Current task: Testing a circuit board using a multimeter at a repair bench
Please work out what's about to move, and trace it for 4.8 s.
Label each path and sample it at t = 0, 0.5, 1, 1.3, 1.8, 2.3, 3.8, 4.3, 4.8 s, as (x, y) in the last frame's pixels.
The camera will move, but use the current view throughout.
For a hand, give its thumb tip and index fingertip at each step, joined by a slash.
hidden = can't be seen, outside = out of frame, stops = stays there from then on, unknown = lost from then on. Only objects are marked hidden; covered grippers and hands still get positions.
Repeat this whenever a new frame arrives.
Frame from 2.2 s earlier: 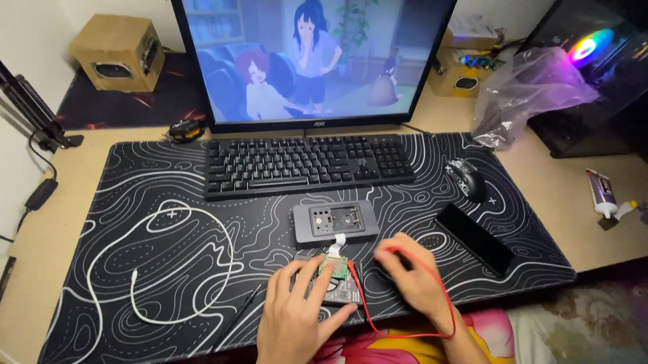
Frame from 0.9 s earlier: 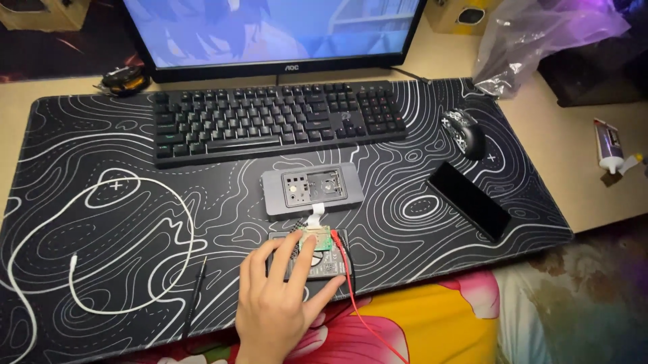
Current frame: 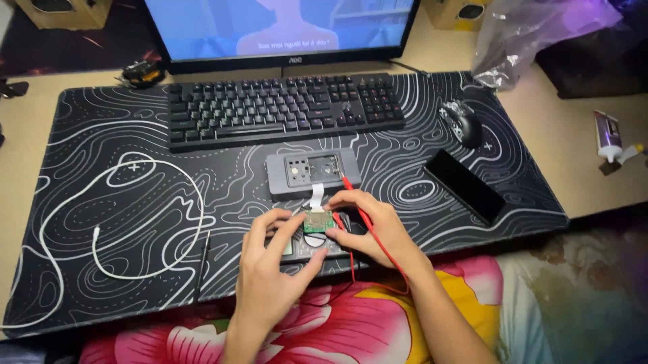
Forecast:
red multimeter probe: (356, 202) (361, 204) (362, 209) (361, 211) (359, 214) (359, 213) (358, 210) (370, 214) (372, 248)
black multimeter probe: (202, 263) (202, 263) (202, 263) (202, 263) (202, 263) hidden (244, 255) (256, 270) (315, 245)
left hand: (321, 249)/(304, 218) (328, 257)/(297, 210) (302, 246)/(300, 219) (297, 245)/(299, 222) (294, 247)/(295, 223) (227, 259)/(211, 236) (263, 251)/(260, 240) (282, 264)/(287, 252) (293, 265)/(267, 273)
right hand: (328, 233)/(330, 205) (331, 234)/(332, 207) (332, 237)/(333, 208) (330, 241)/(332, 214) (328, 241)/(328, 216) (329, 241)/(329, 217) (327, 239)/(328, 212) (333, 242)/(338, 214) (333, 257)/(336, 241)

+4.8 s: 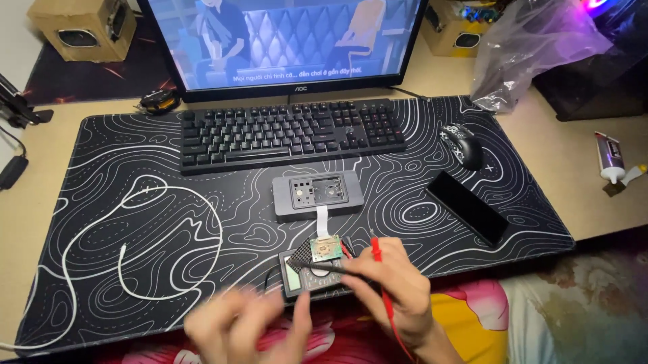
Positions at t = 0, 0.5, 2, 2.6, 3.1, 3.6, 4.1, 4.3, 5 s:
red multimeter probe: (381, 270) (385, 247) (366, 248) (365, 246) (356, 242) (359, 244) (357, 245) (356, 241) (358, 236)
black multimeter probe: (326, 267) (263, 265) (299, 268) (298, 271) stops
left hand: (304, 287)/(279, 295) (289, 259)/(295, 250) (316, 265)/(320, 259) stops
right hand: (343, 279)/(346, 263) (374, 255)/(359, 220) (348, 247)/(342, 249) (346, 245)/(341, 247) (336, 242)/(334, 247) (340, 243)/(337, 248) (340, 245)/(338, 248) (338, 242)/(336, 246) (340, 239)/(339, 244)

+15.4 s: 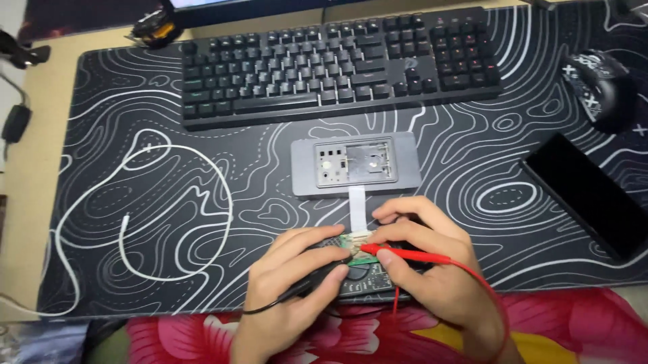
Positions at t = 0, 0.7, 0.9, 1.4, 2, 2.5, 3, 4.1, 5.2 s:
red multimeter probe: (405, 254) (406, 252) (404, 252) (401, 251) (399, 254) (398, 255) (412, 248) (394, 244) (532, 174)
small green circuit board: (360, 249) (361, 252) (357, 252) (347, 257) (350, 256) stops
black smartphone: (590, 197) (590, 197) (590, 197) (590, 197) (590, 197) (590, 197) (590, 197) (590, 197) (626, 219)
right hand: (382, 247)/(366, 243) (383, 244)/(372, 241) (381, 244)/(372, 241) (379, 243)/(372, 243) (376, 247)/(366, 246) (374, 248)/(365, 246) (394, 230)/(384, 234) (382, 244)/(371, 238) (533, 167)/(523, 164)

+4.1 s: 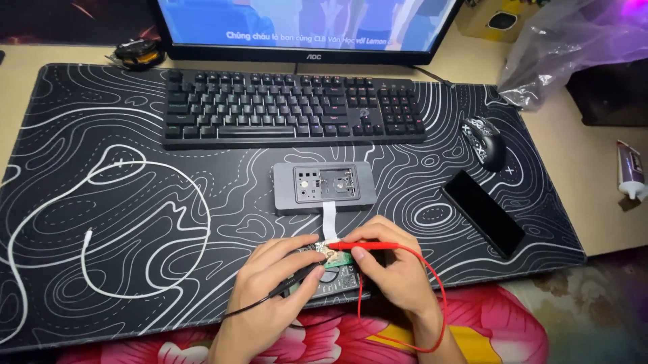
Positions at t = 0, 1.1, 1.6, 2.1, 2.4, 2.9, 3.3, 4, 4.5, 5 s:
red multimeter probe: (363, 246) (452, 195) (489, 194) (381, 242) (373, 244) (375, 246) (369, 241) (371, 242) (378, 242) (379, 167)
black smartphone: (484, 213) (507, 224) (540, 242) stops
right hand: (354, 246)/(344, 242) (452, 190)/(445, 188) (486, 187)/(483, 191) (375, 240)/(366, 239) (368, 239)/(357, 241) (368, 243)/(359, 243) (362, 237)/(352, 241) (363, 241)/(350, 232) (368, 240)/(357, 240) (348, 192)/(351, 152)

